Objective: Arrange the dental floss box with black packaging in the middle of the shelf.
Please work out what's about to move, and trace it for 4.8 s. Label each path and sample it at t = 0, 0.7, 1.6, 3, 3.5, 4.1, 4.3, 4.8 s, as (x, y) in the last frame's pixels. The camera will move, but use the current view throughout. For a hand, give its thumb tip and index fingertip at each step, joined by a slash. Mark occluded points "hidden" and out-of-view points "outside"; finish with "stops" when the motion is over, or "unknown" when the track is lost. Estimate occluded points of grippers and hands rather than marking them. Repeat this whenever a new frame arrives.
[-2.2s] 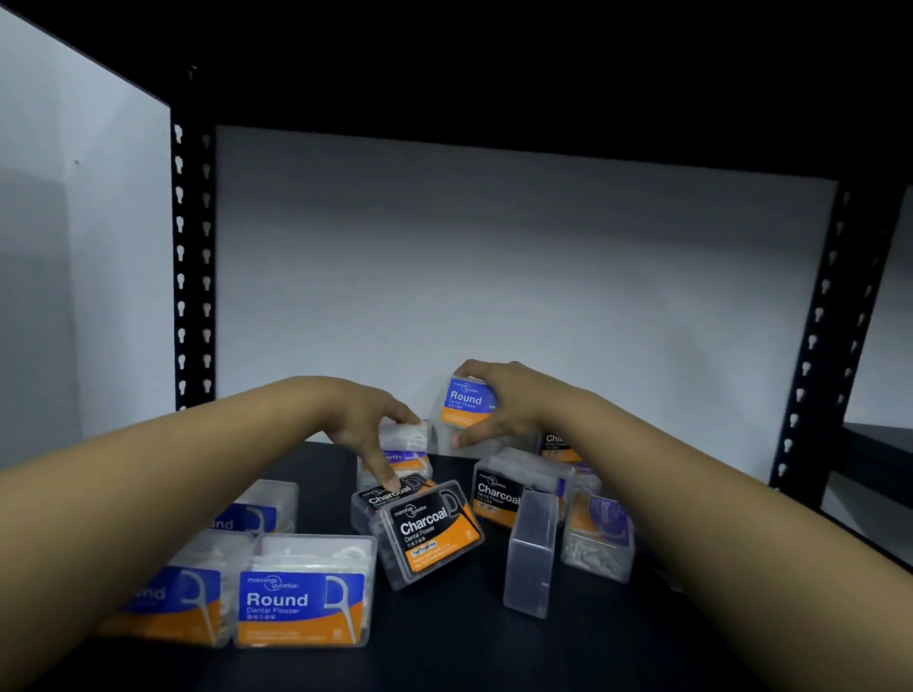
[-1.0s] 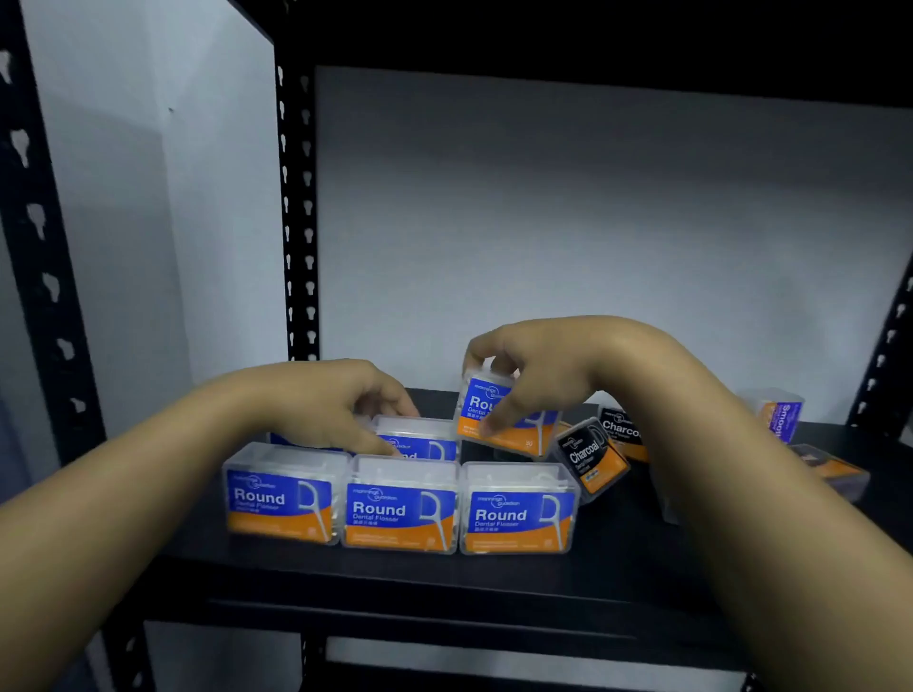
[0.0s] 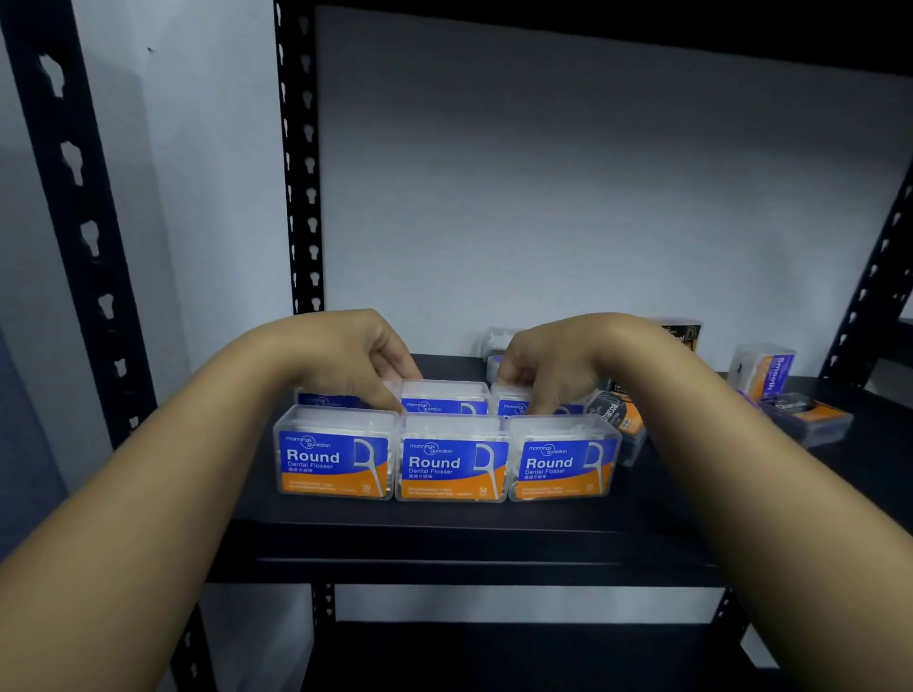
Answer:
blue Round floss box: (337, 454) (344, 460) (352, 468) (259, 488) (253, 490) (251, 492) stops
blue Round floss box: (451, 459) (451, 459) (447, 458) (393, 473) (385, 475) stops
blue Round floss box: (562, 458) (548, 467) (541, 474) (496, 496) (487, 497) (492, 503) stops
blue Round floss box: (337, 399) (374, 395) (372, 400) (329, 406) stops
blue Round floss box: (444, 401) (442, 401) (446, 405) (391, 415) stops
blue Round floss box: (539, 404) (524, 405) (515, 408) (468, 420) (459, 422) stops
left hand: (399, 413)/(420, 392) (376, 362)/(403, 362) (432, 421)/(415, 397) (382, 483)/(365, 418) (374, 492)/(365, 417) (372, 496)/(367, 418) (372, 495)/(369, 417) (383, 457)/(378, 417)
right hand: (523, 431)/(505, 414) (481, 409)/(478, 371) (454, 446)/(473, 404) (400, 473)/(424, 416) (390, 478)/(426, 423) (385, 475)/(424, 426) (386, 474)/(427, 426) (388, 445)/(428, 433)

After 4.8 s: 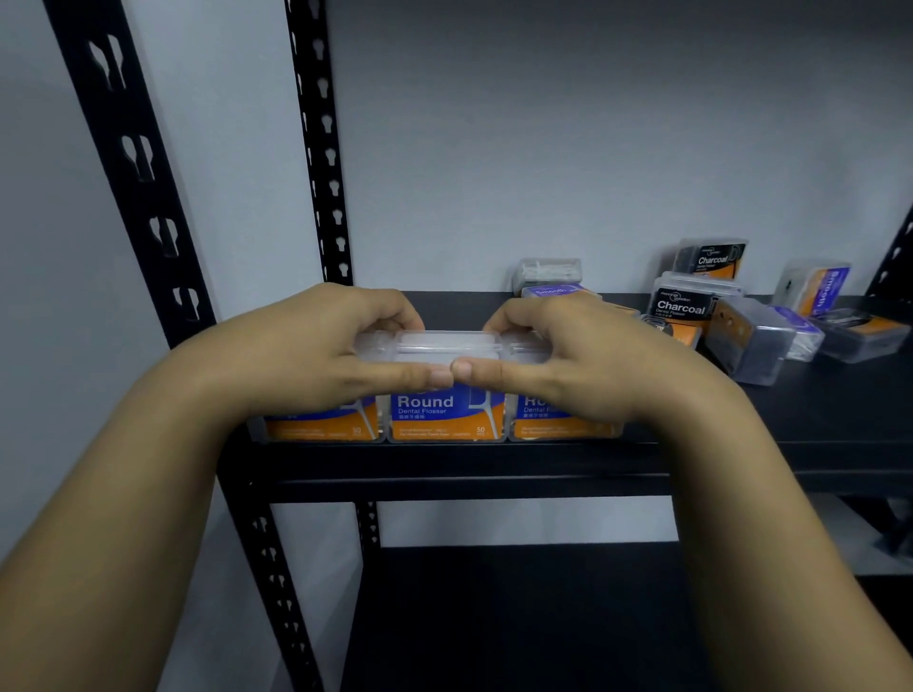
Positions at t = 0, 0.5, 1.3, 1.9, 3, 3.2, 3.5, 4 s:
blue Round floss box: (322, 417) (327, 415) (349, 401) stops
blue Round floss box: (447, 401) (446, 400) (470, 399) stops
blue Round floss box: (564, 414) (562, 412) (586, 383) stops
blue Round floss box: (372, 341) hidden hidden hidden (470, 328) (470, 328) (470, 328) hidden
blue Round floss box: (524, 344) (524, 343) (578, 338) stops
black Charcoal floss box: hidden hidden (663, 344) (663, 344) (683, 344) (682, 345) (680, 345) (668, 346)
black Charcoal floss box: hidden hidden (598, 326) (598, 326) (607, 315) (615, 307) (634, 304) (771, 239)
left hand: (450, 374)/(433, 342) (422, 331)/(430, 333) (533, 291)/(495, 311) (683, 291)/(629, 298) (716, 342)/(675, 331) (719, 350)/(671, 344) (730, 348)/(657, 345) (725, 360)/(652, 339)
right hand: (457, 360)/(483, 356) (468, 344)/(478, 353) (579, 285)/(599, 286) (695, 285)/(695, 280) (621, 326)/(570, 306) (632, 327)/(589, 304) (638, 312)/(624, 277) (772, 223)/(755, 217)

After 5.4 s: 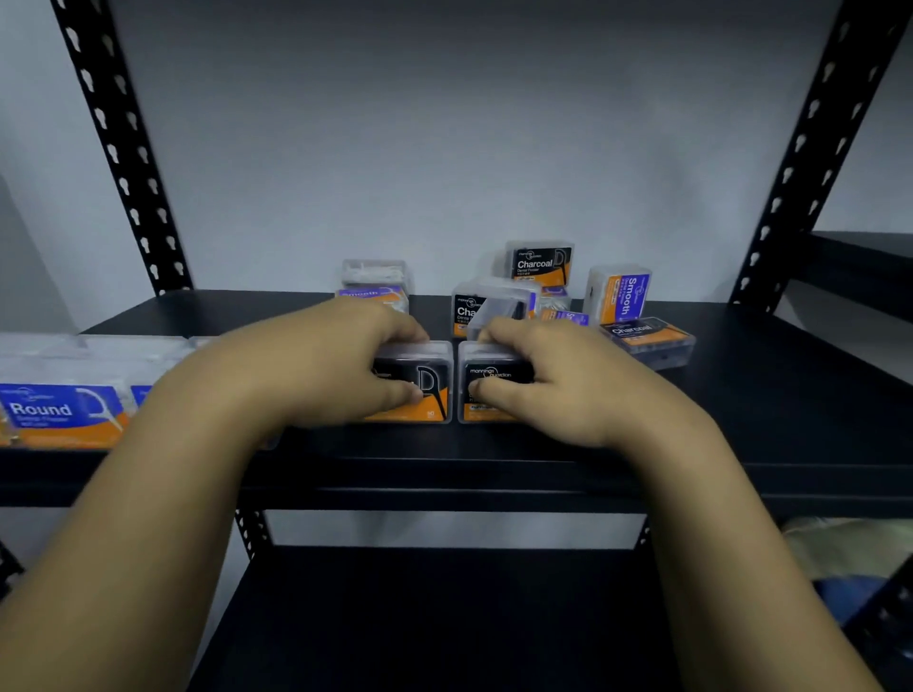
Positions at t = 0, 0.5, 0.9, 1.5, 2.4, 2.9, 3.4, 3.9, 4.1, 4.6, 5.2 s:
black Charcoal floss box: (407, 384) (404, 385) (404, 386) (388, 390) stops
black Charcoal floss box: (496, 314) (496, 314) (496, 314) (496, 314) (503, 329) (502, 328) (496, 330) (502, 332) (488, 331) (474, 332) (456, 330)
black Charcoal floss box: (649, 342) (649, 342) (649, 342) (652, 342) (655, 341) (657, 345) (664, 317) (665, 334) (645, 358) (610, 387) (612, 389)
left hand: (426, 390)/(438, 341) (415, 384)/(440, 338) (418, 386)/(438, 340) (474, 324)/(480, 260) (540, 318)/(501, 292) (517, 334)/(507, 294) (529, 334)/(509, 301) (531, 347)/(559, 325) (513, 339)/(540, 322) (499, 340)/(526, 318) (481, 344)/(501, 314)
right hand: (473, 383)/(480, 368) (462, 378)/(468, 364) (461, 379)/(469, 368) (504, 313)/(504, 277) (671, 341)/(628, 327) (663, 368)/(625, 327) (649, 354)/(598, 299) (626, 351)/(609, 307) (626, 382)/(589, 325) (579, 412)/(561, 366) (553, 377)/(531, 336)

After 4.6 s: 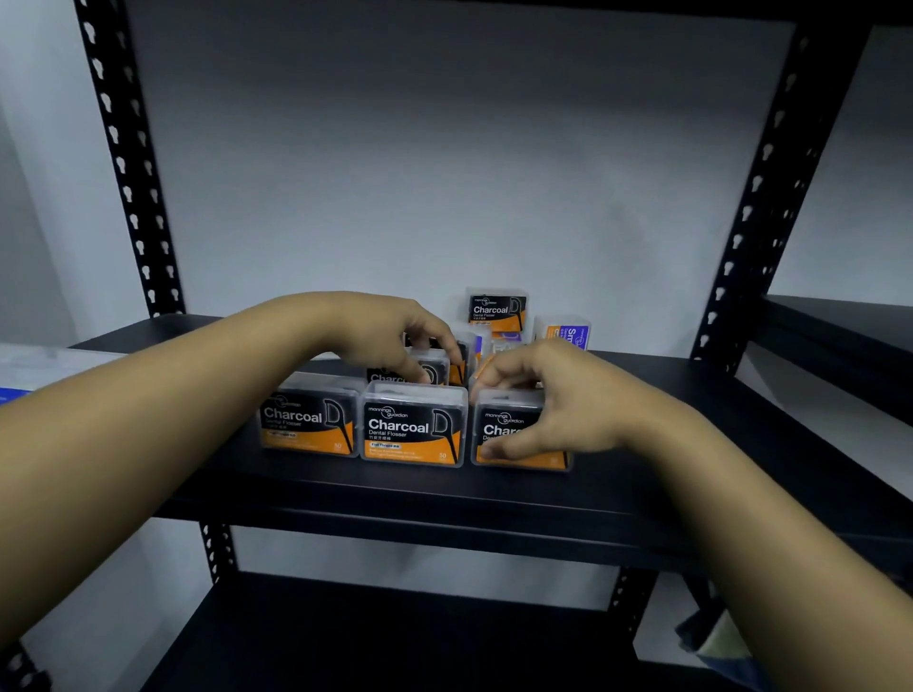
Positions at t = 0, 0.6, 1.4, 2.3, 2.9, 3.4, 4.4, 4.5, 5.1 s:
black Charcoal floss box: (408, 370) (391, 367) (332, 363) stops
black Charcoal floss box: (459, 360) (459, 360) (459, 360) (454, 360) (449, 368) (443, 362) (425, 341) (428, 342) (427, 361)
black Charcoal floss box: (496, 312) (496, 312) (496, 312) (496, 313) (500, 316) (486, 277) (523, 372) (525, 376) (528, 381)
left hand: (430, 379)/(460, 360) (412, 381)/(439, 355) (352, 379)/(376, 362) (432, 337)/(446, 310) (438, 353)/(449, 323) (440, 358)/(443, 320) (435, 336)/(446, 313) (443, 335)/(471, 310) (439, 368)/(453, 344)
right hand: (480, 451)/(473, 407) (443, 415)/(441, 376) (393, 417)/(401, 390) (479, 295)/(482, 282) (497, 315)/(486, 282) (486, 273)/(472, 243) (501, 370)/(489, 351) (503, 380)/(491, 362) (511, 391)/(478, 363)

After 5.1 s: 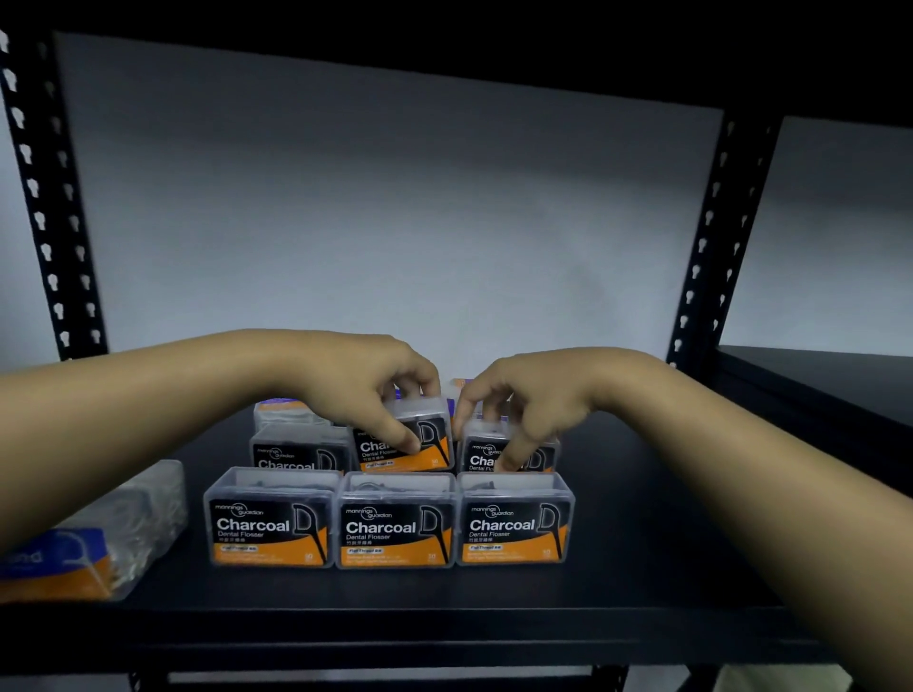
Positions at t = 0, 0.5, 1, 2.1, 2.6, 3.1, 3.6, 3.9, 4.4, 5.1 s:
black Charcoal floss box: (271, 518) (271, 518) (271, 518) (296, 536) (299, 539) (315, 531) (300, 539) (297, 546) (276, 564) (291, 568)
black Charcoal floss box: (397, 521) (397, 521) (397, 521) (395, 520) (392, 519) (388, 514) (397, 513) (392, 514) (374, 538) (381, 537)
black Charcoal floss box: (514, 519) (514, 519) (514, 519) (509, 529) (505, 534) (502, 530) (511, 529) (505, 533) (491, 554) (494, 536)
black Charcoal floss box: (404, 437) (400, 453) (410, 457) (398, 455) (392, 453) (382, 450) (390, 453) (392, 460) (385, 476) (392, 477)
black Charcoal floss box: (508, 448) (500, 453) (491, 450) (470, 470) (457, 470) (452, 468) (462, 466) (460, 471) (439, 489) (460, 492)
left hand: (422, 451)/(434, 420) (420, 473)/(434, 447) (416, 437)/(404, 420) (343, 424)/(328, 464) (363, 442)/(378, 406) (342, 435)/(338, 431) (404, 511)/(379, 441) (402, 527)/(366, 456) (356, 455)/(329, 478) (362, 453)/(336, 483)
right hand: (498, 469)/(461, 438) (479, 473)/(463, 453) (451, 468)/(445, 416) (410, 537)/(410, 431) (407, 533)/(385, 431) (408, 515)/(384, 450) (414, 516)/(400, 447) (409, 519)/(399, 440) (377, 534)/(399, 485) (418, 555)/(437, 454)

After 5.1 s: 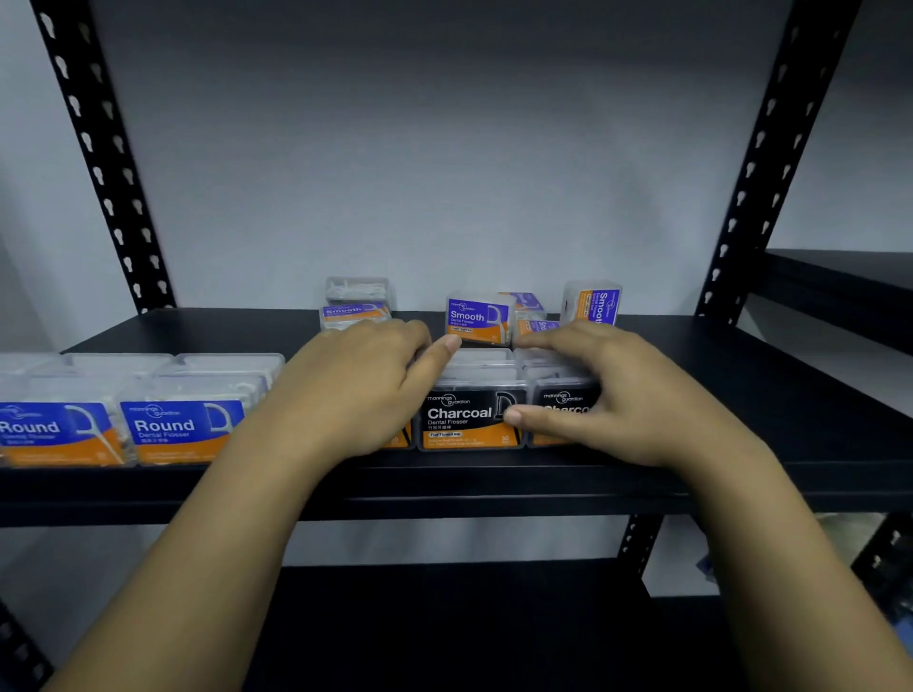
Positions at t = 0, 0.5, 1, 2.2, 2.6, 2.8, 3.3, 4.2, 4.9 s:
black Charcoal floss box: (399, 434) (392, 449) (388, 447) (379, 448) (377, 448) (336, 433) stops
black Charcoal floss box: (471, 411) (463, 421) stops
black Charcoal floss box: (568, 411) (554, 425) (553, 433) (555, 440) (561, 439) (566, 435) stops
black Charcoal floss box: (478, 360) (469, 366) (469, 367) (466, 369) (467, 367) (460, 369) stops
black Charcoal floss box: (549, 362) (536, 370) stops
left hand: (454, 335)/(424, 369) (438, 342)/(418, 376) (433, 339)/(420, 371) (437, 345)/(419, 375) (443, 351)/(423, 380) (455, 337)/(426, 359) (386, 433)/(389, 366) (387, 438)/(398, 375) (419, 441)/(424, 371)
right hand: (515, 416)/(512, 342) (488, 410)/(479, 352) (480, 411)/(491, 365) (479, 417)/(486, 363) (475, 420)/(486, 365) (477, 415)/(480, 357) (477, 422)/(470, 365) (473, 425)/(472, 371) (474, 402)/(475, 356)

